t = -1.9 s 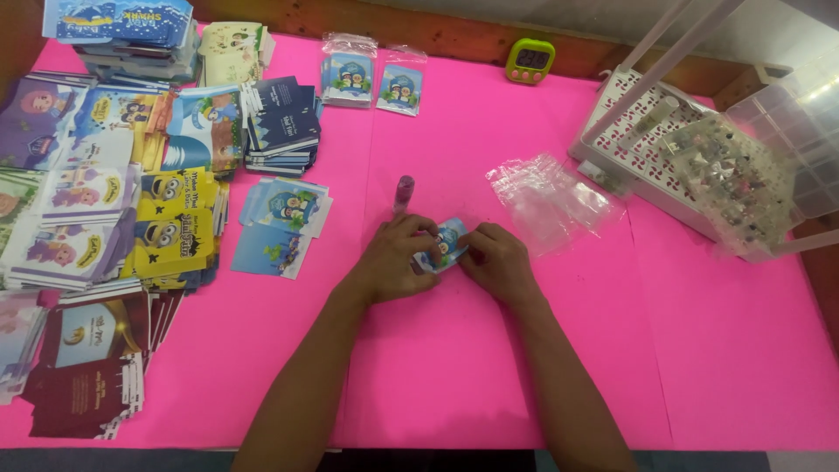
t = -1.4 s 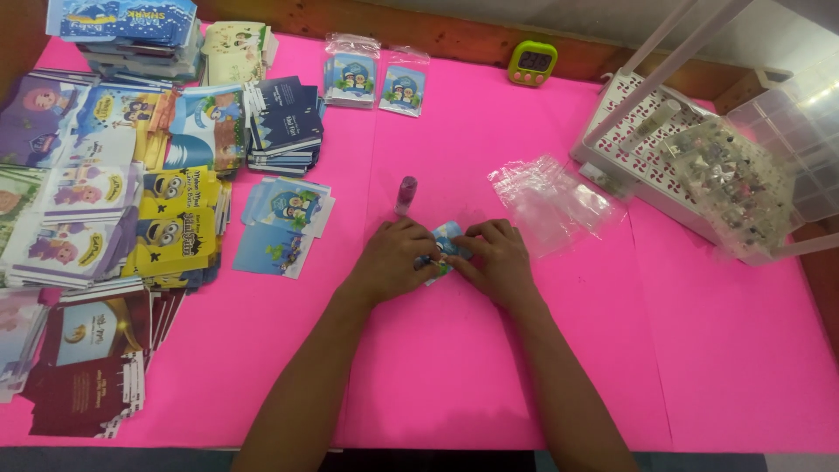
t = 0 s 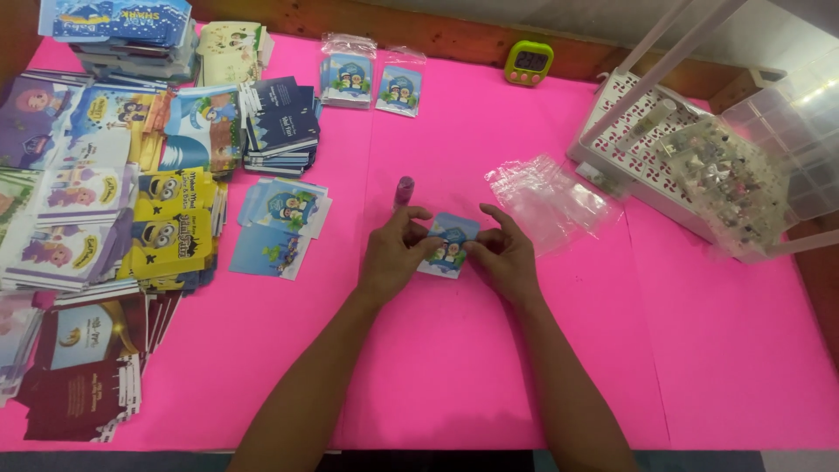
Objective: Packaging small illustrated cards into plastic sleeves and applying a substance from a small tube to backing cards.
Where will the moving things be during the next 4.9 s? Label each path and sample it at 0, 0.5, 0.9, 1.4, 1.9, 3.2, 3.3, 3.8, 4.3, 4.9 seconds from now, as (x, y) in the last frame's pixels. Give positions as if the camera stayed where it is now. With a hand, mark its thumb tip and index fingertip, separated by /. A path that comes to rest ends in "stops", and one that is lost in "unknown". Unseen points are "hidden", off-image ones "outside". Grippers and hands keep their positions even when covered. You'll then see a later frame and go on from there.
folded blue illustrated card: (448, 245) (447, 236) (445, 238) (444, 239) (443, 241) (446, 258) (446, 258) (447, 238) (449, 203) (456, 216)
clear plastic sleeve: hidden hidden hidden (535, 215) (464, 230) (467, 286) (468, 287) (473, 289) (466, 290) (477, 285)
left hand: (439, 242)/(429, 218) (434, 250)/(436, 204) (433, 250)/(450, 227) (431, 248)/(446, 232) (444, 239)/(443, 235) (447, 258)/(439, 265) (446, 258)/(439, 265) (439, 235)/(448, 241) (444, 238)/(449, 201) (452, 253)/(458, 217)
right hand: (462, 249)/(482, 207) (528, 221)/(544, 210) (529, 223)/(533, 220) (525, 222)/(527, 220) (466, 242)/(468, 244) (467, 260)/(462, 251) (464, 260)/(459, 254) (474, 251)/(472, 251) (466, 256)/(473, 257) (466, 243)/(469, 243)

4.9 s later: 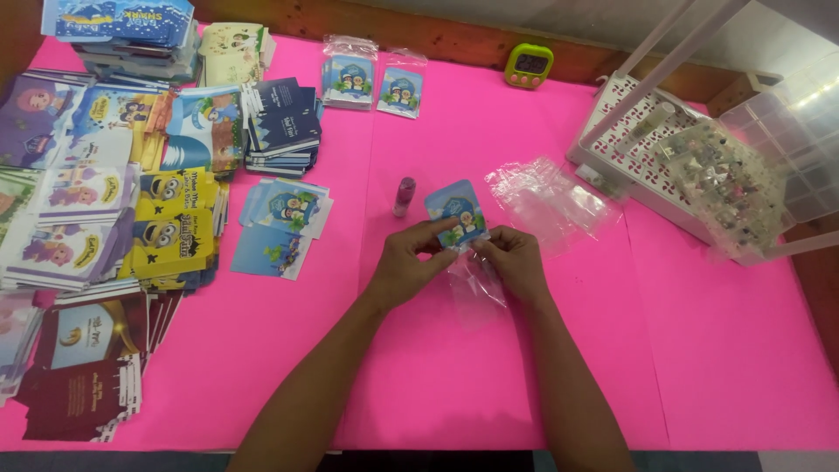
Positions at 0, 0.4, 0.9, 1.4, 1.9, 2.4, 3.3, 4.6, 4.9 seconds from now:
folded blue illustrated card: (456, 216) (458, 226) (462, 233) (464, 246) (469, 246) (465, 242) (482, 236) (461, 243) (455, 242)
clear plastic sleeve: (477, 285) (476, 286) (481, 283) (484, 289) (486, 285) (492, 297) (478, 297) (463, 300) (465, 298)
left hand: (452, 253)/(458, 218) (443, 250)/(460, 226) (441, 252)/(437, 197) (441, 240)/(444, 219) (443, 245)/(443, 224) (437, 238)/(432, 220) (454, 259)/(458, 235) (437, 248)/(445, 211) (435, 238)/(440, 210)
right hand: (466, 243)/(469, 243) (470, 244)/(473, 242) (463, 265)/(471, 216) (469, 272)/(475, 214) (466, 261)/(472, 216) (470, 270)/(468, 219) (475, 247)/(477, 230) (466, 260)/(465, 235) (470, 264)/(466, 229)

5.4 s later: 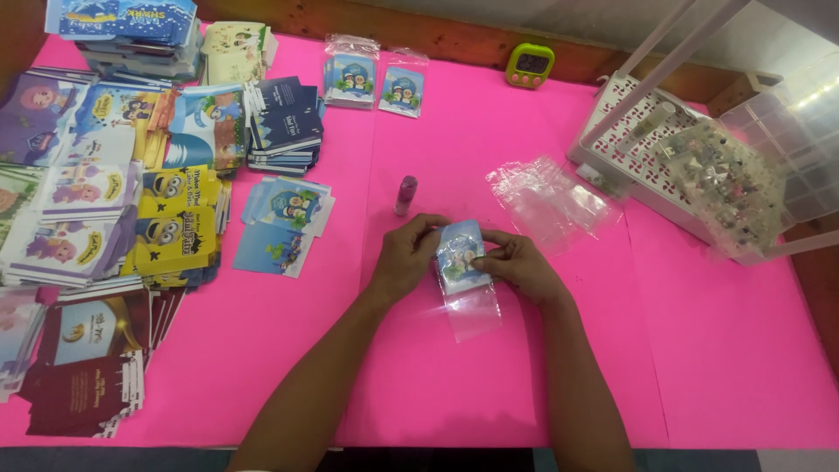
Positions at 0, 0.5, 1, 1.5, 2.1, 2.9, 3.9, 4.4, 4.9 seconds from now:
folded blue illustrated card: (461, 257) (466, 264) (467, 280) (462, 280) (463, 267) (469, 277) stops
clear plastic sleeve: (469, 296) (471, 293) (468, 287) (462, 280) (463, 267) stops
left hand: (437, 235)/(448, 223) (456, 257)/(455, 231) (459, 258)/(457, 234) (454, 249)/(457, 238) (454, 248)/(454, 233) (456, 260)/(455, 247) (456, 254)/(452, 249) (459, 253)/(460, 240) (458, 259)/(462, 241)

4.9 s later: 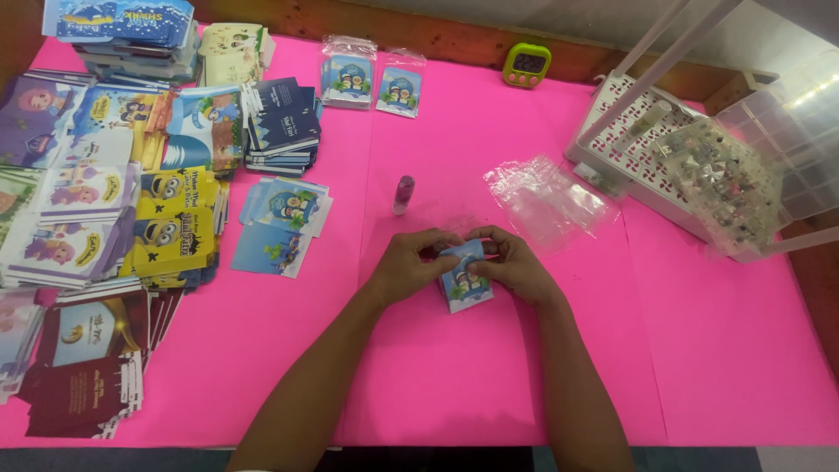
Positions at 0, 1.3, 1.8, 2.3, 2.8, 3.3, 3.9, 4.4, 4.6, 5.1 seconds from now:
folded blue illustrated card: (465, 275) (424, 102) (399, 91) stops
clear plastic sleeve: (464, 269) (427, 92) (401, 84) stops
unfolded blue card with white back: (281, 224) (281, 224) (281, 224) (281, 224) (281, 224) (289, 225) (351, 178) (451, 249) (452, 268) (448, 281)
empty clear plastic sleeve: hidden hidden hidden hidden hidden (531, 212) (484, 236) (487, 232) stops
left hand: (456, 260)/(460, 241) (452, 261)/(461, 253) (450, 260)/(461, 254) (450, 258)/(460, 255) (422, 229)/(419, 233) (339, 217)/(326, 189) (344, 193)/(341, 179) (416, 230)/(408, 207) (428, 239)/(427, 215) (430, 228)/(429, 228)
right hand: (467, 271)/(465, 238) (435, 124)/(437, 100) (404, 119)/(416, 79) (419, 118)/(440, 86) (468, 216)/(472, 197) (506, 232)/(517, 221) (473, 235)/(477, 225) (479, 244)/(472, 220) (470, 243)/(466, 230) (470, 244)/(466, 236)

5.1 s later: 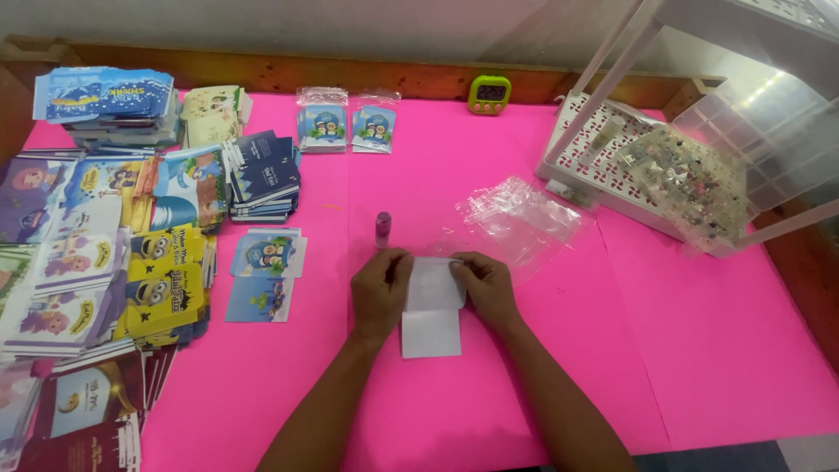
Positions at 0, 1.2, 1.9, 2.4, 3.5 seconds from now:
purple and white glue stick: (381, 229) (390, 238) (409, 248) (412, 244) (394, 258)
left hand: (410, 256)/(409, 256) (386, 243)/(375, 228) (413, 250)/(412, 222) (415, 247)/(418, 222) (396, 257)/(396, 241)
right hand: (452, 267)/(447, 260) (396, 320)/(387, 297) (392, 327)/(390, 301) (390, 326)/(394, 303) (418, 297)/(427, 269)

